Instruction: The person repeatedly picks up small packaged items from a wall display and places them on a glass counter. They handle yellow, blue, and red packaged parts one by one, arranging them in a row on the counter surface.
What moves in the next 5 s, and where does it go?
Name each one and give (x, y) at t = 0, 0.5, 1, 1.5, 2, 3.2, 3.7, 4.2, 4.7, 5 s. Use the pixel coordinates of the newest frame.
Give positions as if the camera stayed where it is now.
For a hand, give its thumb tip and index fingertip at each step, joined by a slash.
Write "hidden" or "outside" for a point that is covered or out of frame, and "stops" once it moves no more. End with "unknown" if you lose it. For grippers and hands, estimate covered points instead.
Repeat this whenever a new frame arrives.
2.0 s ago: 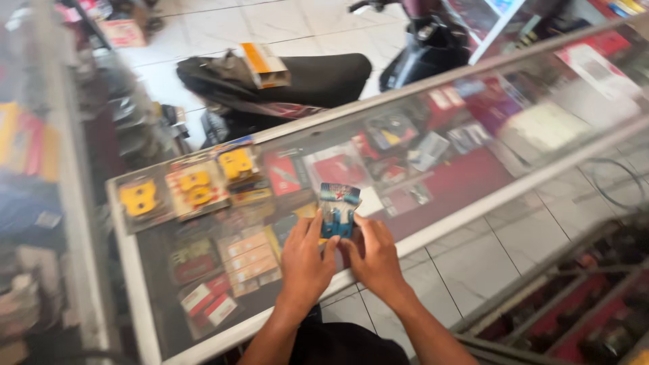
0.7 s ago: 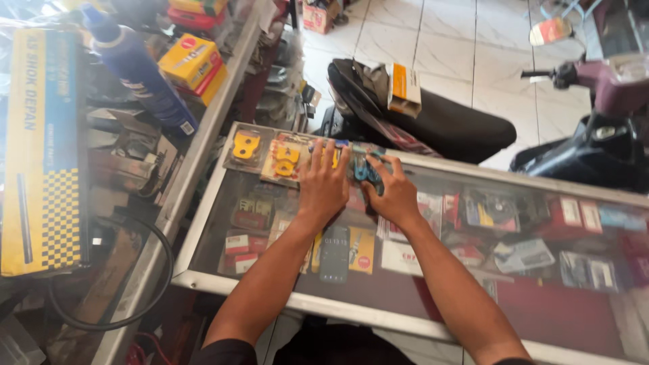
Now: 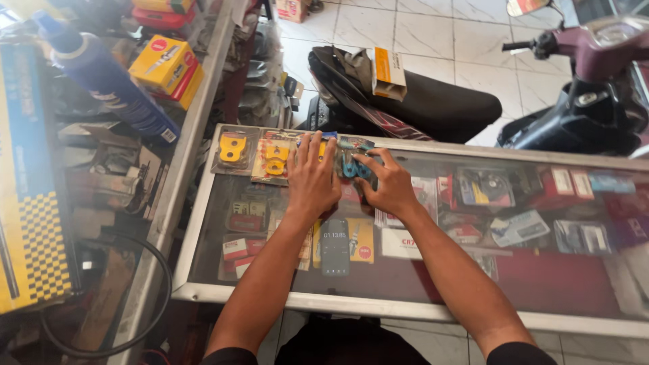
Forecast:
teal parts in clear blister pack: (356, 161) (399, 157) stops
left hand: (333, 173)/(331, 138) (410, 227)/(410, 194) (483, 341)/(496, 343) outside/(517, 362) outside unknown
right hand: (357, 181)/(356, 156) (417, 203)/(429, 173) outside outside outside unknown

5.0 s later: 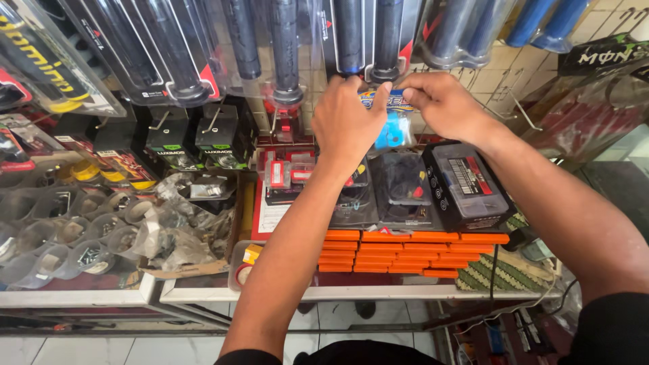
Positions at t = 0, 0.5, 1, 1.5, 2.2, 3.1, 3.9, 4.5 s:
bright blue parts in bag with blue-yellow header: (391, 121) (390, 119) (395, 119) (409, 117) (416, 215) outside outside hidden
left hand: (387, 86)/(362, 85) (384, 88)/(375, 91) (374, 66)/(383, 93) (374, 72)/(389, 102) (416, 243)/(397, 218) outside outside unknown
right hand: (405, 94)/(398, 94) (403, 86)/(393, 92) (410, 85)/(400, 94) (431, 76)/(422, 84) (451, 184)/(443, 175) outside unknown

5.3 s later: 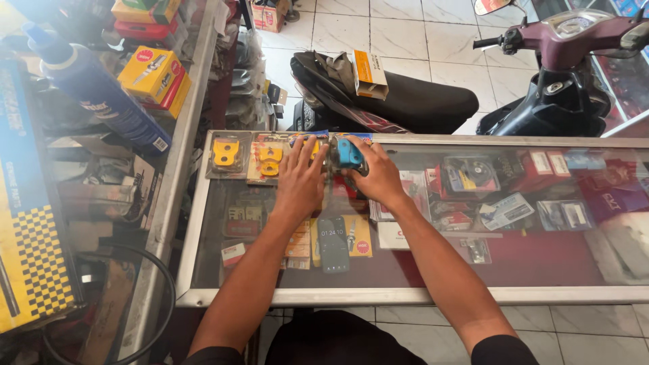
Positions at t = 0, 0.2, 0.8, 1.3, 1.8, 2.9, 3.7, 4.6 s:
bright blue parts in bag with blue-yellow header: (349, 152) (348, 147) (373, 144) (373, 144) hidden hidden hidden hidden
left hand: (323, 177)/(324, 145) (325, 173)/(328, 143) (384, 207)/(384, 177) (484, 359)/(486, 354) outside/(459, 359) unknown
right hand: (342, 174)/(349, 137) (340, 169)/(348, 130) (387, 190)/(405, 151) (528, 362)/(531, 356) outside unknown

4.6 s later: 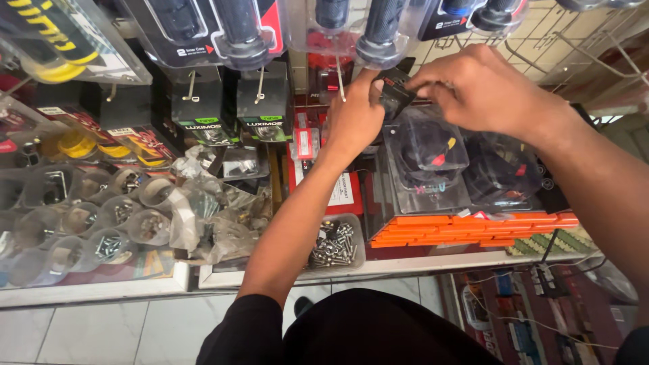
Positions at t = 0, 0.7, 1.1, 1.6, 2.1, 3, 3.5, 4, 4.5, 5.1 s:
purple parts in dark blister pack: (392, 97) (399, 90) (400, 91) (398, 92) (406, 89) (401, 91) (402, 104) (344, 155) (266, 254) outside
left hand: (378, 85)/(381, 62) (380, 82)/(384, 58) (381, 78)/(381, 59) (379, 73)/(377, 51) (386, 76)/(393, 55) (387, 76)/(391, 68) (383, 86)/(390, 82) (323, 162)/(322, 158) (224, 261)/(223, 245) outside
right hand: (434, 91)/(413, 85) (421, 103)/(420, 74) (417, 190)/(408, 134) (420, 179)/(416, 112) (435, 75)/(428, 73) (420, 83)/(422, 75) (427, 93)/(428, 79) (373, 245)/(362, 239) (299, 269)/(289, 236) outside

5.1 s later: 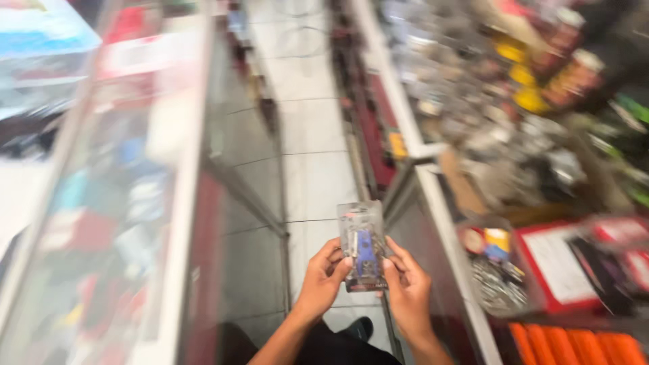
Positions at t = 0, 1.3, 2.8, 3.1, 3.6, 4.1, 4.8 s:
purple parts in dark blister pack: (363, 246) outside outside outside hidden hidden hidden
left hand: (348, 260)/(351, 242) outside outside outside (314, 339)/(315, 335) (522, 313)/(532, 308) outside
right hand: (384, 262)/(386, 239) outside outside outside (350, 352)/(349, 337) outside/(475, 350) outside

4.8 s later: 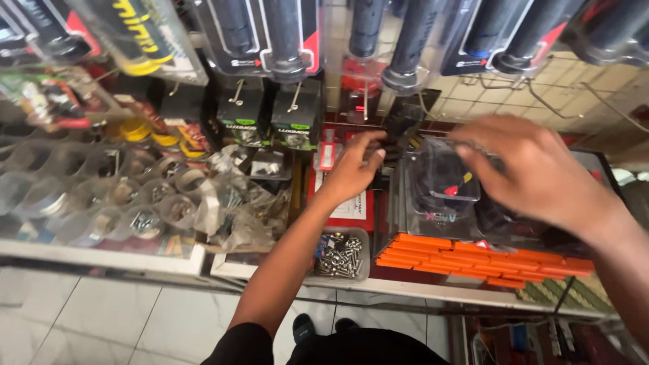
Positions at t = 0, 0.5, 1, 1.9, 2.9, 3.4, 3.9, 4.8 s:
black parts in dark blister pack: (408, 119) (405, 110) (411, 115) (430, 105) (436, 107) (429, 103) (431, 107) (301, 171)
left hand: (383, 153)/(383, 132) (402, 123)/(388, 92) (409, 112)/(401, 98) (413, 101)/(421, 86) (418, 103)/(428, 88) (418, 99)/(426, 88) (414, 103)/(426, 90) (282, 170)/(285, 163)
right hand: (466, 154)/(459, 139) (450, 112)/(447, 109) (455, 107)/(456, 108) (458, 106)/(451, 105) (447, 97)/(448, 100) (443, 99)/(457, 89) (450, 102)/(453, 91) (321, 225)/(340, 179)

